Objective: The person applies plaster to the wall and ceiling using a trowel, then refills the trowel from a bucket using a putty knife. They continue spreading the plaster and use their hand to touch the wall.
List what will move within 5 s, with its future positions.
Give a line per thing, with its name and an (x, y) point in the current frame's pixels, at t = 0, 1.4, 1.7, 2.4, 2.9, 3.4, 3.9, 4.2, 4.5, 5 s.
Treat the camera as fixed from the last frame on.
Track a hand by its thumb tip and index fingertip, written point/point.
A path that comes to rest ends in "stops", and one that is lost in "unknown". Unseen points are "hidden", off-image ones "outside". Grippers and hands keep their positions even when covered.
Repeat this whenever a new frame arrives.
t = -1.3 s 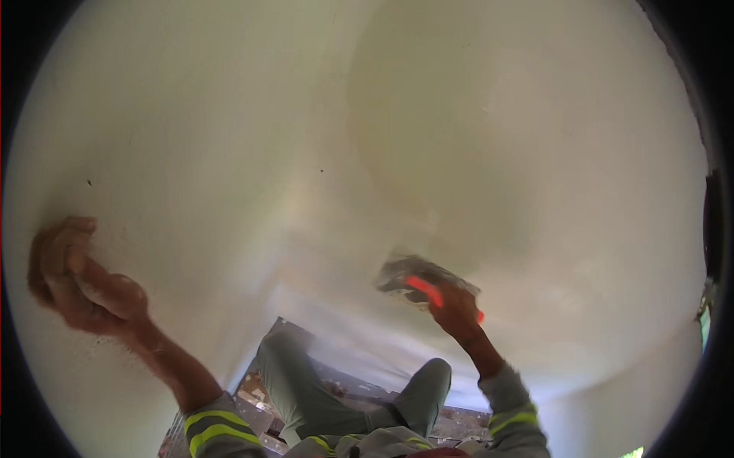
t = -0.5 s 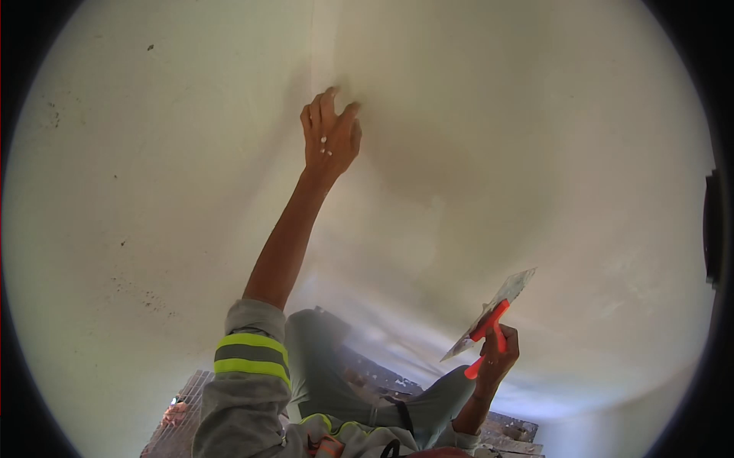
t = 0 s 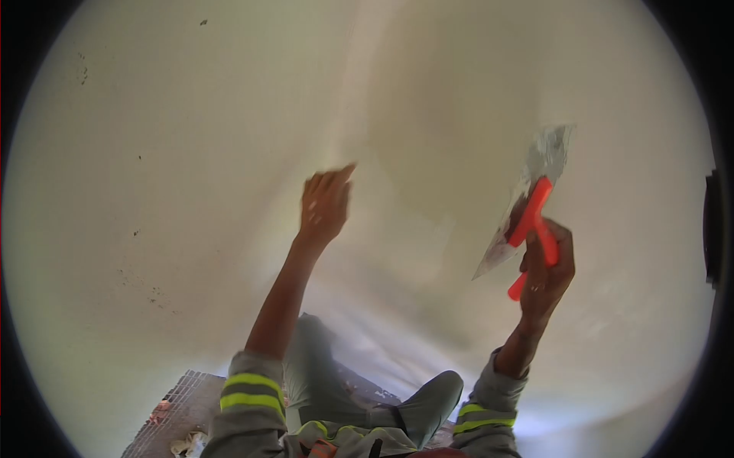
steel plastering trowel with orange handle: (529, 206) (533, 152) (556, 167) (572, 28) (420, 228) (429, 73) (544, 292) (553, 301) (549, 238) (414, 68)
left hand: (349, 184)/(353, 165) (365, 146)/(383, 121) (363, 164)/(363, 148) (264, 191)/(261, 192) (262, 201)/(249, 212) (259, 198)/(260, 188) (382, 170)/(389, 138) (382, 161)/(390, 141) (339, 195)/(335, 192) (246, 239)/(238, 243)
right hand: (533, 232)/(538, 225) (549, 173)/(555, 168) (570, 184)/(575, 178) outside/(572, 10) (413, 243)/(415, 240) (439, 78)/(463, 85) (549, 303)/(554, 310) (559, 312)/(559, 318) (560, 249)/(566, 254) (420, 64)/(429, 59)

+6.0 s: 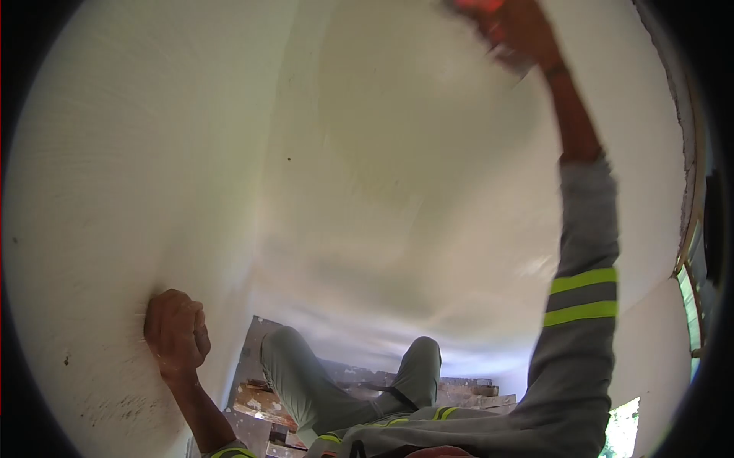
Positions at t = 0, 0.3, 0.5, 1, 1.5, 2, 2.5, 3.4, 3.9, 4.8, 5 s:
steel plastering trowel with orange handle: (487, 21) (391, 231) (488, 77) (427, 164) (437, 158) (501, 100) (400, 202) (401, 199) (571, 95) outside (430, 97)
right hand: (461, 6)/(488, 20) (386, 247)/(386, 240) (488, 116)/(483, 75) (428, 176)/(430, 166) (438, 179)/(435, 175) (492, 114)/(512, 103) (412, 224)/(410, 211) (404, 210)/(401, 205) (566, 60)/(570, 62) outside (425, 112)/(441, 94)

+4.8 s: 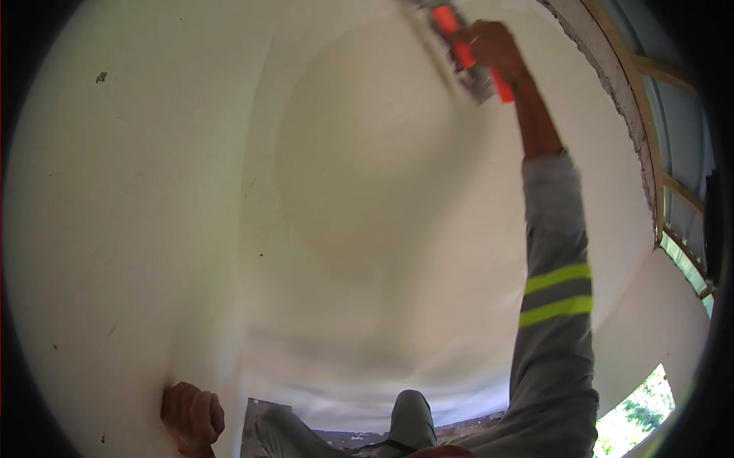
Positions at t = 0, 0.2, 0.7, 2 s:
steel plastering trowel with orange handle: (454, 41) (373, 185) (355, 80) (532, 352)
left hand: (206, 393)/(203, 398) (207, 395)/(204, 398) (206, 391)/(202, 394) (500, 374)/(492, 379)
right hand: (458, 35)/(466, 36) (371, 200)/(383, 179) (359, 93)/(373, 88) (519, 371)/(530, 365)

